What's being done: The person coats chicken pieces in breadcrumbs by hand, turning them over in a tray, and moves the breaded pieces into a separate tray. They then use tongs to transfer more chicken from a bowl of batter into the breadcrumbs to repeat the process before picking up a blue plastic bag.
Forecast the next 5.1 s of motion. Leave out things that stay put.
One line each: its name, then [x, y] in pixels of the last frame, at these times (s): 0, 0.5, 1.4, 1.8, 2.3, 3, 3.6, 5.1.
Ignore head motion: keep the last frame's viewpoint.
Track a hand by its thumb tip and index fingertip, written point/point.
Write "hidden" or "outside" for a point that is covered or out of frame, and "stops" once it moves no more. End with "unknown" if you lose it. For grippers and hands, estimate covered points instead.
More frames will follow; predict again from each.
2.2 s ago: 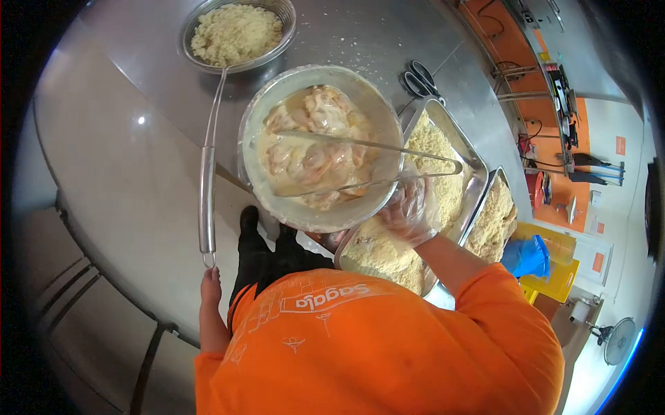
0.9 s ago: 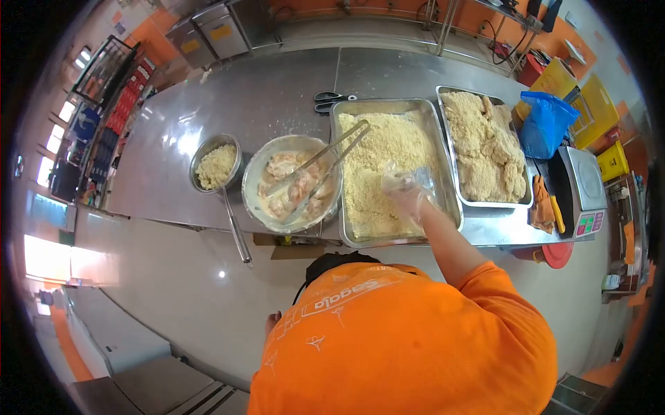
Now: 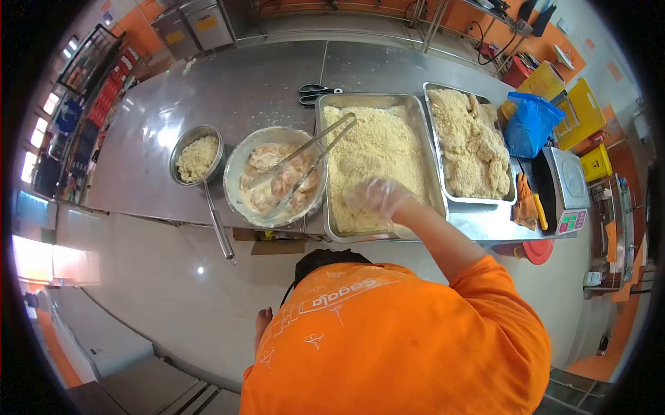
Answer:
breaded chicken fillet: [362, 200] [362, 197] [362, 197] [362, 197] [362, 197] [357, 198] [383, 172] [369, 173]
left hand: [270, 307]/[269, 312] [269, 307]/[267, 312] [271, 305]/[270, 310] [273, 314]/[270, 320] [274, 308]/[272, 314] [275, 311]/[274, 315] [274, 314]/[273, 318] [282, 319]/[281, 323]
right hand: [369, 190]/[362, 182] [385, 165]/[371, 156] [398, 186]/[393, 177] [405, 164]/[400, 163] [405, 184]/[401, 176] [360, 178]/[359, 176] [411, 163]/[411, 151] [374, 164]/[372, 159]

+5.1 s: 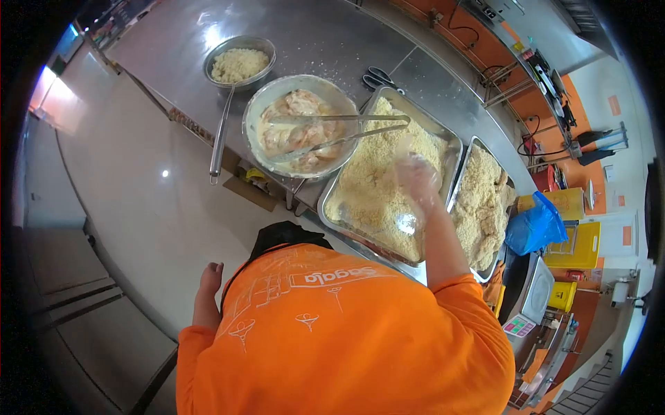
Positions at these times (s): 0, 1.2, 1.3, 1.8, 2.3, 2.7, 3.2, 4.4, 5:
breaded chicken fillet: [391, 178] [393, 183] [392, 183] hidden hidden hidden [396, 194] [375, 192] [377, 190]
left hand: [220, 264]/[216, 267] [215, 276]/[210, 280] [214, 269]/[209, 273] [217, 264]/[212, 268] [219, 253]/[214, 257] [220, 249]/[214, 253] [217, 253]/[213, 255] [222, 261]/[219, 266] [223, 254]/[222, 259]
right hand: [397, 174]/[396, 169] [407, 168]/[412, 161] [406, 171]/[410, 163] [362, 171]/[359, 163] [345, 208]/[340, 190] [382, 195]/[382, 185] [417, 189]/[415, 181] [376, 202]/[378, 181] [366, 165]/[363, 158]

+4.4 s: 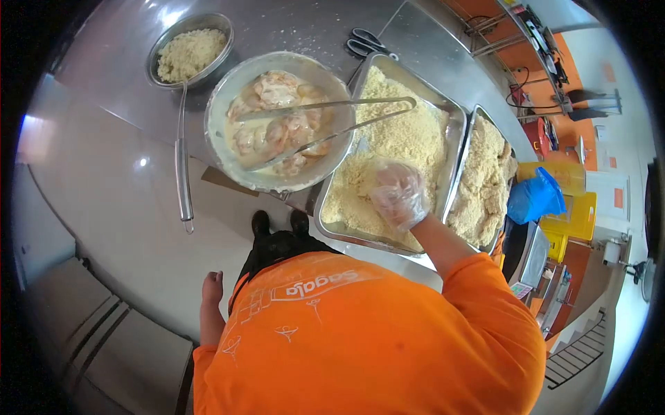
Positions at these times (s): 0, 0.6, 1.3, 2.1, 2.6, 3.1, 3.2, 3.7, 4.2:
breaded chicken fillet: [374, 182] [377, 180] [388, 176] [388, 176] [395, 175] [403, 174] [390, 164] [368, 179] [395, 192]
left hand: [219, 270]/[217, 274] [218, 263]/[217, 267] [212, 264]/[211, 267] [210, 266]/[207, 269] [211, 260]/[208, 262] [210, 257]/[205, 260] [210, 258]/[205, 260] [212, 260]/[206, 264] [212, 266]/[208, 269]
right hand: [378, 198]/[378, 174] [363, 157]/[358, 147] [400, 226]/[396, 201] [413, 225]/[415, 216] [428, 215]/[422, 204] [418, 178]/[408, 163] [405, 168]/[398, 155] [372, 154]/[370, 142] [419, 175]/[411, 165]

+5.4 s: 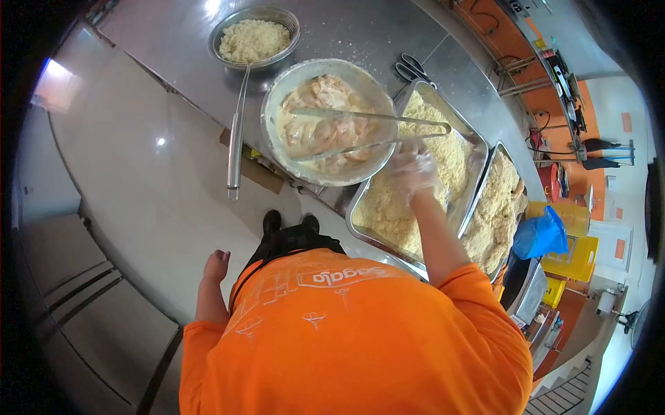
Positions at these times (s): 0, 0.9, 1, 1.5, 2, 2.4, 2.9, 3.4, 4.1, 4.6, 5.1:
breaded chicken fillet: [393, 192] hidden hidden hidden hidden hidden hidden hidden [403, 191] [420, 205] [430, 219]
left hand: [226, 252]/[221, 255] [230, 251]/[224, 254] [230, 252]/[224, 254] [228, 255]/[224, 258] [235, 248]/[231, 252] [232, 253]/[228, 259] [246, 248]/[243, 251] [239, 274]/[238, 279] [228, 261]/[224, 264] [225, 243]/[219, 244] [215, 229]/[209, 229]
right hand: [402, 164]/[398, 147] [432, 189]/[430, 186] [429, 185]/[428, 179] [391, 172]/[396, 162] [405, 173]/[407, 160] [412, 183]/[414, 159] [409, 182]/[412, 167] [376, 189]/[383, 155] [393, 194]/[408, 165] [434, 213]/[442, 189] [432, 215]/[430, 203]

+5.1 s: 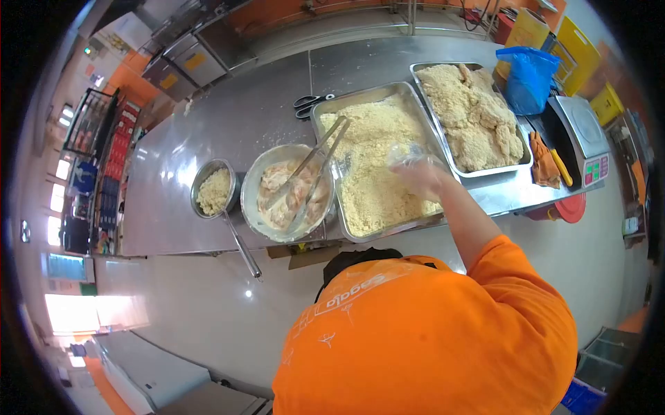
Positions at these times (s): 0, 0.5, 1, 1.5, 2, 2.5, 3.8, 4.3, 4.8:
breaded chicken fillet: [393, 183] [393, 182] [398, 138] [461, 75] [475, 105] [467, 106] stops
left hand: [305, 314]/[303, 318] [305, 310]/[302, 314] [311, 313]/[309, 316] [311, 315]/[307, 318] [314, 309]/[309, 313] [318, 310]/[313, 315] [326, 328]/[324, 334] [330, 328]/[330, 333] [326, 324]/[326, 329]
right hand: [397, 177]/[393, 170] [396, 183]/[390, 171] [398, 130]/[395, 119] [468, 52]/[461, 49] [486, 87]/[486, 90] [487, 80]/[489, 80] [356, 116]/[350, 112] [346, 127]/[341, 122] [368, 168]/[354, 155]

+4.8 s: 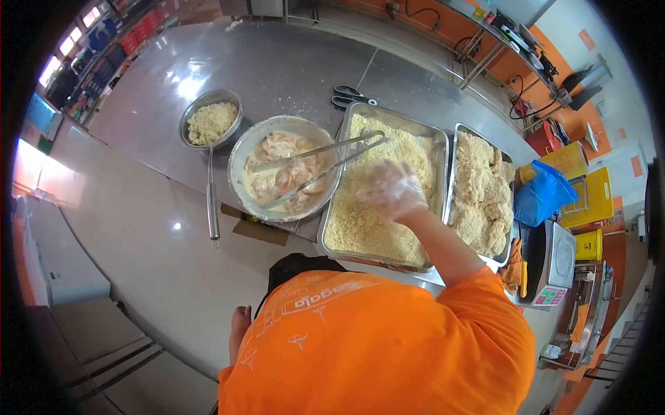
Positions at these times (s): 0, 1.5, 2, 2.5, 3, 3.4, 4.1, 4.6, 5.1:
left hand: [248, 306]/[246, 310] [243, 313]/[239, 316] [245, 304]/[243, 307] [241, 303]/[240, 308] [242, 298]/[240, 302] [238, 297]/[234, 303] [238, 295]/[233, 300] [240, 303]/[236, 308] [246, 310]/[244, 313]
right hand: [376, 194]/[370, 173] [379, 158]/[379, 152] [365, 173]/[364, 157] [377, 160]/[376, 156] [365, 215]/[360, 192] [390, 193]/[394, 174] [380, 202]/[385, 183] [370, 155]/[370, 151] [369, 162]/[369, 155]

